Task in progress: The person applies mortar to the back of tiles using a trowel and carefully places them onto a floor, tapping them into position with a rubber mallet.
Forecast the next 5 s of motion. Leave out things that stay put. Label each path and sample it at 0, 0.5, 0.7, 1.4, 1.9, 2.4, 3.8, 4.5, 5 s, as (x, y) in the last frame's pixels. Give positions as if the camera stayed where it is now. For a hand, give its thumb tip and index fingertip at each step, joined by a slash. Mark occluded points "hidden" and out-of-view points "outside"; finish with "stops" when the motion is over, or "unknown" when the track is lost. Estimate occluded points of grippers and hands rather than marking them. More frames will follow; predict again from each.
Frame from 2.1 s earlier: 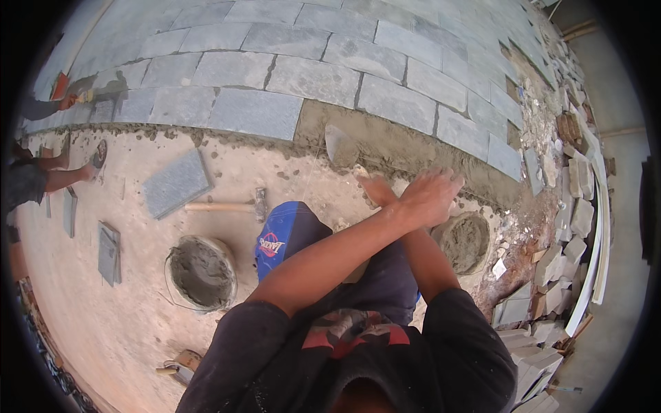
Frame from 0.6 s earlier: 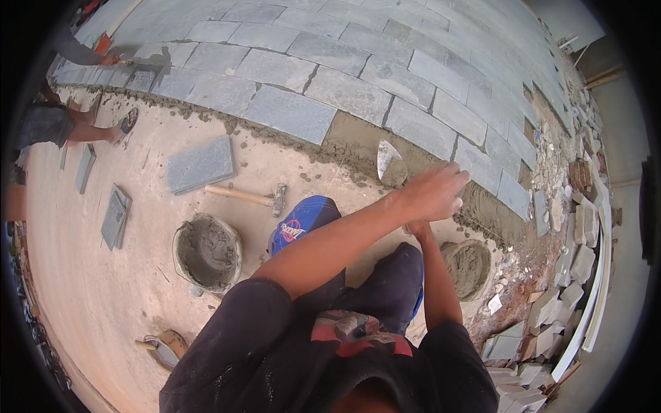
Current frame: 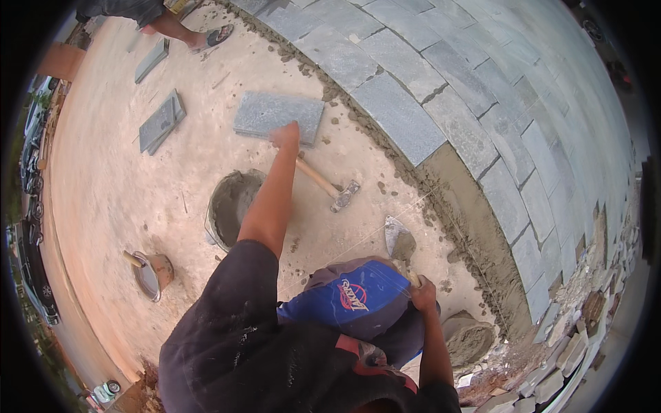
gray rectangular stone tile: (279, 116) (273, 119) (286, 118) (281, 117) (277, 114) (264, 137) (206, 252) (209, 255) (211, 257)
pointed trowel with wooden handle: (402, 249) (443, 243) (448, 225) (295, 89) (284, 95) (271, 106) (296, 212) (257, 212) (258, 227)
left hand: (293, 125)/(277, 132) (278, 120)/(262, 137) (291, 116)/(271, 137) (298, 127)/(276, 142) (293, 127)/(273, 140) (269, 145)/(274, 134) (190, 265)/(206, 232) (199, 260)/(211, 237) (205, 261)/(214, 239)
right hand: (409, 280)/(415, 279) (455, 282)/(462, 278) (459, 272)/(468, 266) (319, 118)/(325, 101) (310, 121)/(313, 103) (307, 154)/(311, 133) (340, 237)/(345, 209) (280, 217)/(284, 215) (279, 229)/(287, 227)

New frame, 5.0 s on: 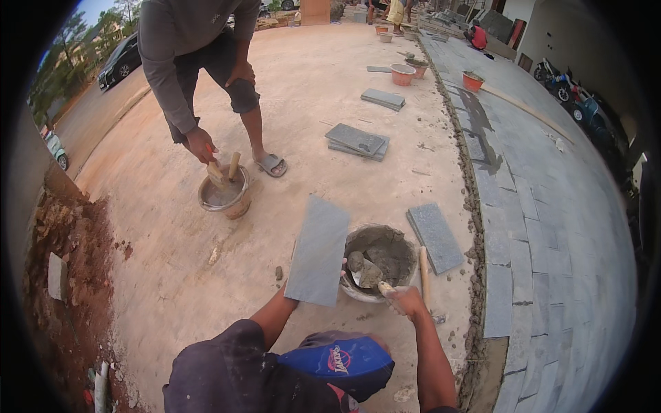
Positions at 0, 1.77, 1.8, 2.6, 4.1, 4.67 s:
gray rectangular stone tile: (318, 251) (345, 258) (345, 258) (345, 268) (358, 239) (360, 246)
pointed trowel with wooden handle: (371, 277) (400, 250) (401, 248) (390, 231) (393, 257) (363, 284)
left hand: (312, 247)/(334, 246) (327, 244)/(352, 243) (326, 245)/(350, 244) (330, 244)/(355, 244) (341, 218)/(364, 215) (352, 226)/(374, 222)
right hand: (385, 293)/(386, 298) (421, 281)/(430, 267) (422, 279)/(431, 266) (415, 258)/(421, 252) (419, 281)/(411, 283) (397, 307)/(391, 312)

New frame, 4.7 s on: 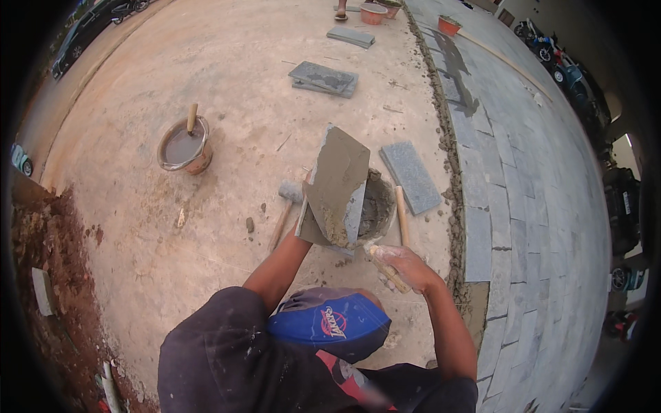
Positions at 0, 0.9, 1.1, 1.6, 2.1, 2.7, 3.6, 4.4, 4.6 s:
gray rectangular stone tile: (334, 189) (321, 186) (324, 191) (324, 194) (322, 179) (326, 184) (371, 156) (492, 273) (547, 348)
pointed trowel with wooden handle: (341, 231) (375, 238) (368, 214) (379, 214) (377, 254) (382, 216) hidden hidden hidden
left hand: (323, 168)/(347, 162) (312, 173)/(322, 160) (310, 171)/(325, 163) (309, 173)/(324, 165) (306, 159)/(318, 152) (308, 163)/(324, 157) (346, 138)/(360, 123) (461, 204)/(474, 201) (515, 242)/(508, 229)
right hand: (379, 254)/(373, 259) (407, 276)/(408, 271) (396, 250)/(405, 237) (407, 252)/(408, 253) (408, 289)/(413, 281) (407, 251)/(414, 246) (378, 245)/(382, 230) (507, 350)/(522, 348) (527, 372)/(534, 375)

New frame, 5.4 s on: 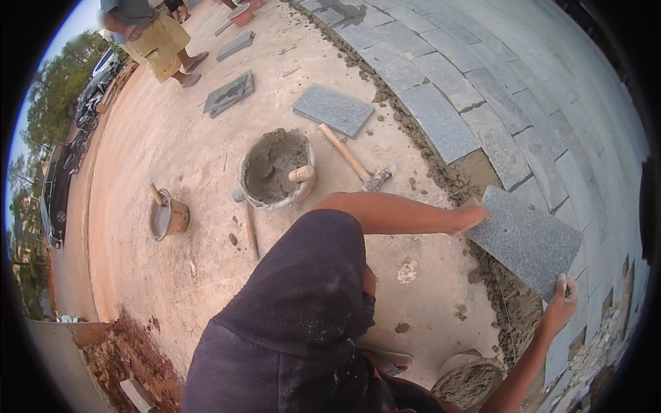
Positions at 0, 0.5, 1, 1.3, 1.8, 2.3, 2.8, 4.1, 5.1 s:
gray rectangular stone tile: (525, 241) (528, 220) (518, 233) (516, 229) (515, 230) (516, 230) (513, 229) (502, 214) (496, 201)
left hand: (490, 219)/(485, 218) (493, 195)/(488, 188) (487, 202)/(483, 189) (485, 196)/(481, 185) (490, 198)/(484, 187) (493, 196)/(486, 188) (488, 193)/(483, 184) (476, 173)/(477, 166) (470, 161)/(466, 152)
right hand: (563, 277)/(564, 277) (561, 259)/(559, 258) (538, 275)/(535, 275) (535, 273)/(533, 271) (535, 275)/(532, 274) (534, 277)/(532, 276) (528, 275)/(526, 275) (518, 260)/(514, 258) (512, 245)/(509, 245)

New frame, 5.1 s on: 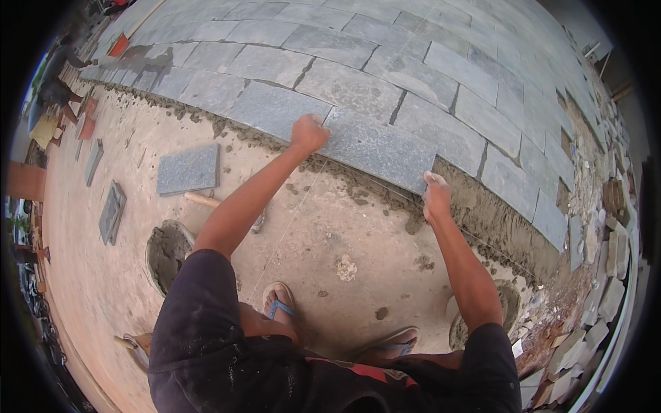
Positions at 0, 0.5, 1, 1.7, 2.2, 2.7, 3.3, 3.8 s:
left hand: (328, 130)/(319, 125) (339, 109)/(334, 103) (311, 151)/(310, 136) (311, 152)/(314, 139) (310, 152)/(313, 137) (310, 153)/(313, 137) (243, 207)/(245, 197) (250, 209)/(252, 195)
right hand: (427, 173)/(425, 173) (423, 175)/(420, 178) (422, 176)/(421, 177) (418, 176)/(421, 185) (418, 177)/(420, 183) (418, 174)/(421, 181) (430, 178)/(432, 175) (406, 197)/(407, 188)

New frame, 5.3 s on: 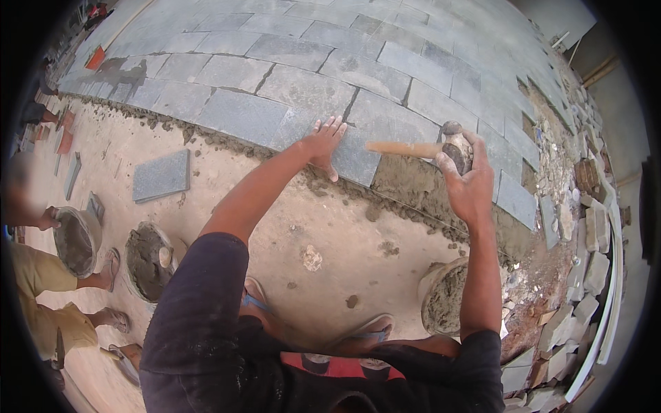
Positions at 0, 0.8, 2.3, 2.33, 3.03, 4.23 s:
mallet with wooden handle: (426, 151) (396, 121) (258, 78) (259, 82) (282, 80) (383, 142)
right hand: (443, 154)/(459, 132) (424, 144)/(438, 118) (317, 93)/(325, 64) (316, 96)/(323, 67) (333, 98)/(342, 71) (419, 175)/(438, 150)

